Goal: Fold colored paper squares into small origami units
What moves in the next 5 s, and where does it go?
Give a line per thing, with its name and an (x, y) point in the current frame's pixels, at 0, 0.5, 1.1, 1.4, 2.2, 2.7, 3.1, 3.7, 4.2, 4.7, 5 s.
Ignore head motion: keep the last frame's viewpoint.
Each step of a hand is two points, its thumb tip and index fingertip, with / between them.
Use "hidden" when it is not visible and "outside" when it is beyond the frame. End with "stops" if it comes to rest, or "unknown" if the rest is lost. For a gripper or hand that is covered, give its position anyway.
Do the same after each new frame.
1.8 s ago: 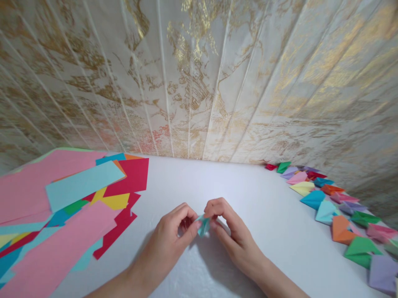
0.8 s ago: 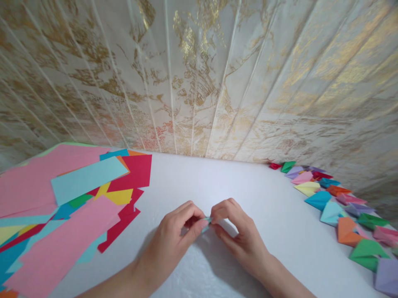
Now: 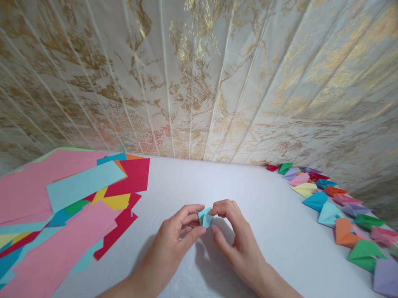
small light blue folded paper: (205, 218) (203, 222) (204, 219) (208, 222) (211, 230) (209, 221) (206, 226) stops
left hand: (206, 226)/(204, 210) (204, 228)/(207, 214) (204, 226)/(203, 208) (206, 226)/(209, 232) (205, 229)/(208, 248) (198, 220)/(202, 230) (196, 229)/(203, 229) (199, 226)/(199, 233) (200, 226)/(198, 226) (197, 220)/(198, 223) (198, 221)/(205, 218)
right hand: (217, 227)/(209, 221) (210, 230)/(206, 229) (209, 226)/(204, 230) (206, 226)/(208, 222) (208, 224)/(212, 234) (211, 219)/(210, 228) (217, 227)/(204, 225) (214, 231)/(211, 234) (213, 221)/(212, 229) (213, 220)/(212, 225) (212, 221)/(211, 221)

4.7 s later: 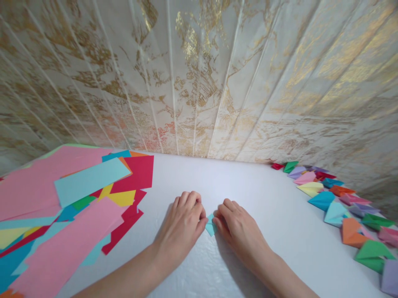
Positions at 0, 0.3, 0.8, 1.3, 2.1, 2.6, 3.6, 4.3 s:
left hand: (202, 217)/(203, 220) (203, 217)/(210, 215) (203, 217)/(217, 212) (201, 221)/(205, 223) (198, 228)/(204, 228) (206, 218)/(203, 222) (204, 217)/(211, 216) (205, 220)/(211, 218)
right hand: (218, 218)/(217, 222) (216, 218)/(216, 218) (226, 223)/(219, 213) (214, 235)/(213, 222) (221, 225)/(213, 228) (218, 217)/(221, 226) (213, 218)/(214, 219) (217, 222)/(210, 220)

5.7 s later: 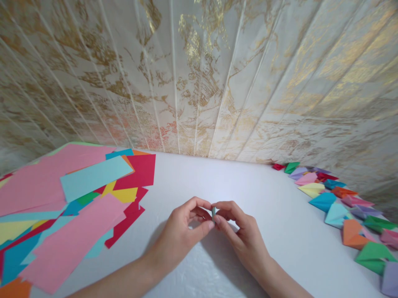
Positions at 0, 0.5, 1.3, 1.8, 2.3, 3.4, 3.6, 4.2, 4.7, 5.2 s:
small light blue folded paper: (214, 212) (212, 216) (209, 216) (210, 225) (215, 218) (212, 217) (213, 217) (218, 216) (212, 216) (210, 220)
left hand: (214, 221)/(212, 211) (211, 217)/(213, 211) (211, 218)/(208, 225) (215, 228)/(209, 235) (210, 222)/(212, 222) (211, 215)/(204, 216) (212, 215)/(203, 215) (213, 218)/(210, 221) (210, 212)/(207, 231) (211, 214)/(203, 228)
right hand: (215, 217)/(210, 210) (218, 219)/(209, 211) (214, 215)/(212, 211) (214, 218)/(216, 229) (219, 211)/(218, 216) (214, 219)/(215, 225) (214, 219)/(221, 212) (217, 217)/(221, 224) (218, 224)/(212, 226) (212, 227)/(211, 229)

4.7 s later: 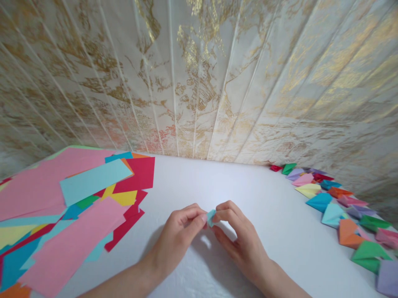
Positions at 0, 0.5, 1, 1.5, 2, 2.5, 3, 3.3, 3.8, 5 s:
left hand: (209, 214)/(206, 233) (210, 216)/(202, 230) (210, 218)/(202, 234) (214, 221)/(208, 236) (211, 219)/(209, 231) (207, 221)/(208, 222) (201, 207)/(202, 212) (214, 223)/(209, 208) (211, 221)/(211, 229) (202, 222)/(209, 204)
right hand: (217, 226)/(211, 227) (211, 229)/(210, 230) (213, 223)/(217, 219) (214, 221)/(220, 219) (215, 218)/(217, 217) (213, 220)/(212, 222) (216, 211)/(217, 217) (218, 214)/(218, 220) (213, 223)/(215, 225) (219, 216)/(214, 208)

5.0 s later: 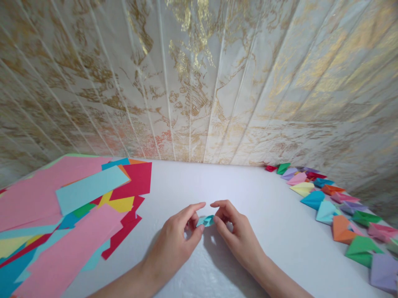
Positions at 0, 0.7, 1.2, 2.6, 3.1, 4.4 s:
left hand: (199, 225)/(205, 207) (195, 223)/(203, 210) (195, 228)/(202, 216) (201, 232)/(206, 221) (203, 230)/(205, 231) (199, 226)/(200, 232)
right hand: (216, 218)/(210, 210) (216, 219)/(209, 210) (214, 226)/(204, 213) (214, 223)/(206, 213) (211, 226)/(204, 215) (210, 231)/(204, 230)

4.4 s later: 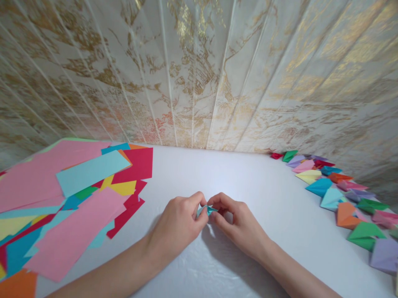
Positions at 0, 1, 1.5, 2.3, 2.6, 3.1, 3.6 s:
left hand: (202, 210)/(203, 216) (203, 208)/(204, 216) (201, 207)/(202, 215) (202, 213)/(204, 219) (202, 211)/(202, 220) (203, 210)/(210, 210) (200, 212)/(207, 204)
right hand: (214, 214)/(207, 213) (213, 202)/(208, 208) (216, 208)/(209, 215) (213, 210)/(209, 217) (213, 210)/(214, 220) (219, 211)/(211, 202) (218, 216)/(207, 198)

